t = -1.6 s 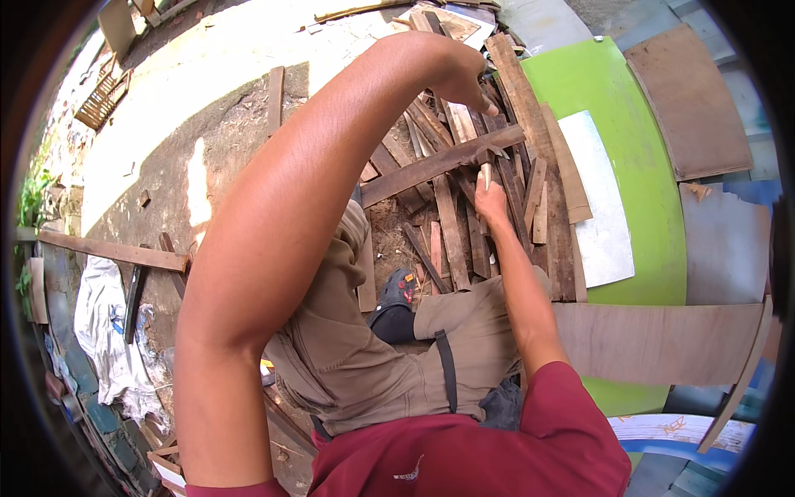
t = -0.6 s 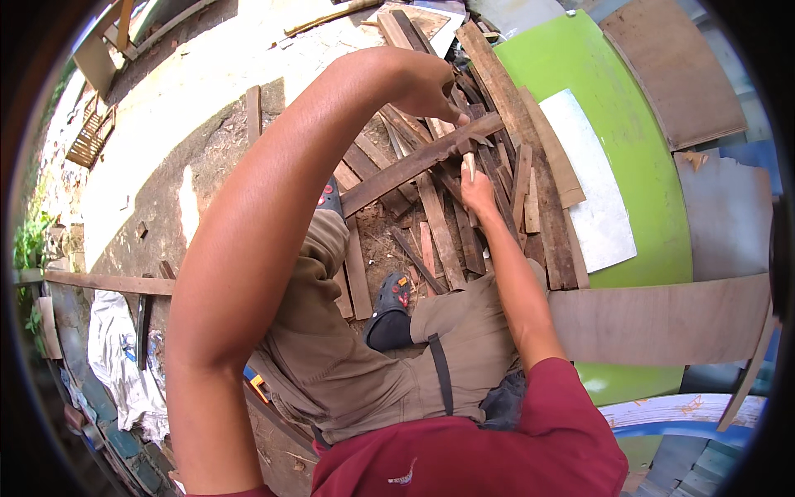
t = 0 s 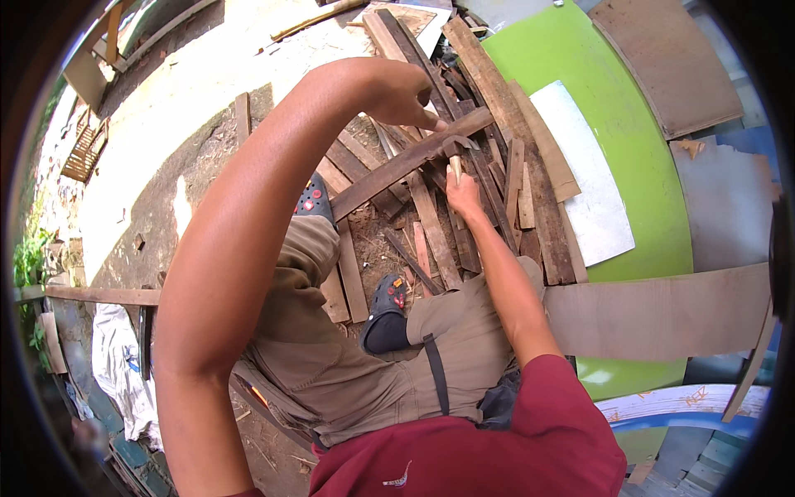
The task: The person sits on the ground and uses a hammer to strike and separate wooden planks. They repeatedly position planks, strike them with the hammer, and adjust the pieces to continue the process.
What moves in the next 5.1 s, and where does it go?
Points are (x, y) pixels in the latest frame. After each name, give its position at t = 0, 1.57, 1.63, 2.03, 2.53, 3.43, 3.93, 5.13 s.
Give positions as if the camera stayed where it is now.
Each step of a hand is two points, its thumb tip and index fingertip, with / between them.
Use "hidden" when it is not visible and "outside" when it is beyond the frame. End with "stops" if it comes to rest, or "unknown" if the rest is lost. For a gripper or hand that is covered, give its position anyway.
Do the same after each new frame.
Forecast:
claw hammer with wooden handle: (456, 165) (447, 178) (447, 179) (453, 185) (436, 186) (477, 184) (458, 185) (420, 182)
left hand: (444, 133)/(413, 105) (428, 129)/(396, 104) (429, 129)/(397, 102) (438, 124)/(402, 97) (448, 121)/(418, 88) (382, 133)/(358, 111) (380, 138)/(351, 116) (367, 121)/(338, 98)
right hand: (450, 167)/(457, 184) (451, 176)/(451, 193) (444, 177)/(445, 193) (449, 177)/(436, 195) (447, 176)/(431, 188) (485, 176)/(465, 183) (463, 175)/(446, 182) (419, 173)/(412, 192)

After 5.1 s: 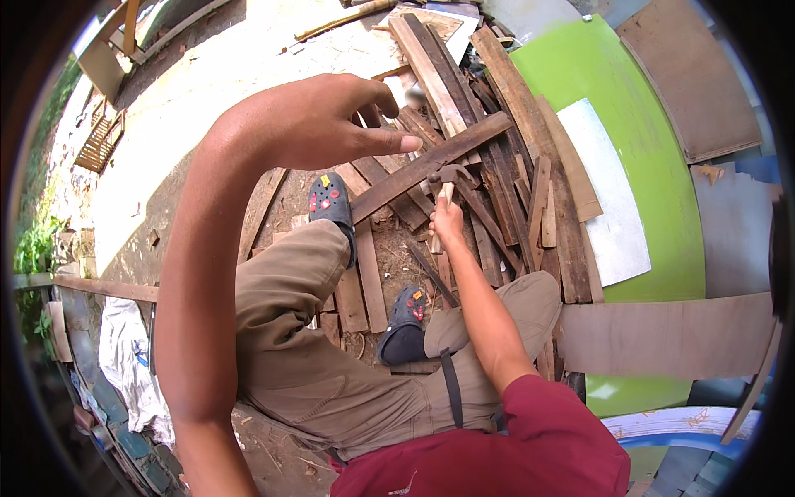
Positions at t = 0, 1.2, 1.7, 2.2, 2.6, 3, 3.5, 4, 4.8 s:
claw hammer with wooden handle: (446, 194) (463, 202) (423, 184) (433, 220) (401, 162) (428, 165) (475, 163) (460, 129) (476, 116)
left hand: (416, 145)/(380, 112) (424, 156)/(391, 129) (407, 153)/(370, 131) (371, 169)/(343, 145) (370, 151)/(349, 130) (384, 159)/(358, 137) (391, 160)/(363, 135) (399, 161)/(365, 141) (396, 167)/(366, 143)
right hand: (445, 185)/(438, 204) (472, 186)/(459, 190) (432, 168)/(416, 179) (448, 208)/(434, 212) (415, 149)/(393, 157) (453, 155)/(438, 159) (475, 159)/(465, 173) (455, 131)/(473, 142) (470, 120)/(476, 135)

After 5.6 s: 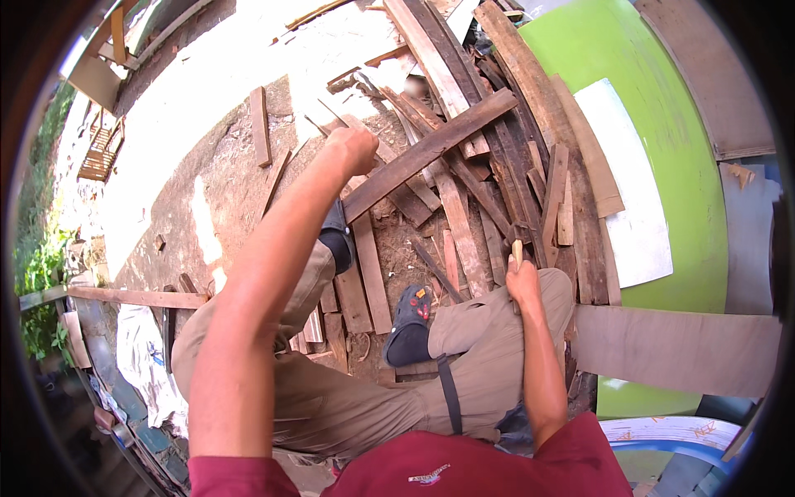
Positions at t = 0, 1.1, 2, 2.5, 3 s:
left hand: (382, 165)/(363, 155) (435, 153)/(429, 154) (432, 143)/(428, 149) (449, 154)/(434, 144) (438, 151)/(434, 149)

